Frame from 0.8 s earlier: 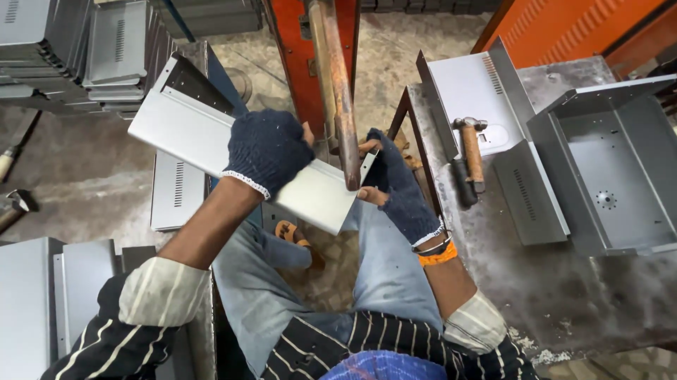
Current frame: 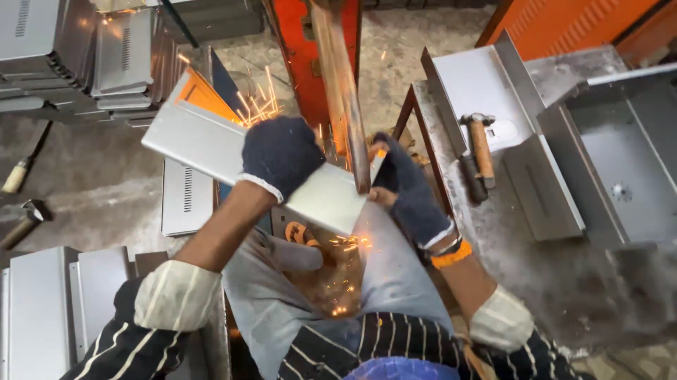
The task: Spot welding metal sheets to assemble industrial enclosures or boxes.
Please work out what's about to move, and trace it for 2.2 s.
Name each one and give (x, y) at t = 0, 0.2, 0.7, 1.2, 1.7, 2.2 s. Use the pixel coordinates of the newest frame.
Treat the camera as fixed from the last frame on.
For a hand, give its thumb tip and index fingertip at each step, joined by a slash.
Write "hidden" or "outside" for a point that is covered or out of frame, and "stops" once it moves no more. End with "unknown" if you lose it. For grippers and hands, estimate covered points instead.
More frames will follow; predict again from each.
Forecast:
grey sheet metal enclosure: (259, 164) (258, 151) (264, 148) (266, 157) (317, 269) outside
left hand: (317, 145)/(305, 149) (319, 127)/(303, 135) (326, 131)/(316, 128) (322, 130)/(306, 137) (376, 226)/(354, 243) outside/(671, 342)
right hand: (363, 197)/(372, 150) (366, 179)/(372, 137) (383, 157)/(382, 131) (374, 180)/(386, 136) (451, 257)/(428, 200) (667, 181)/(671, 188)

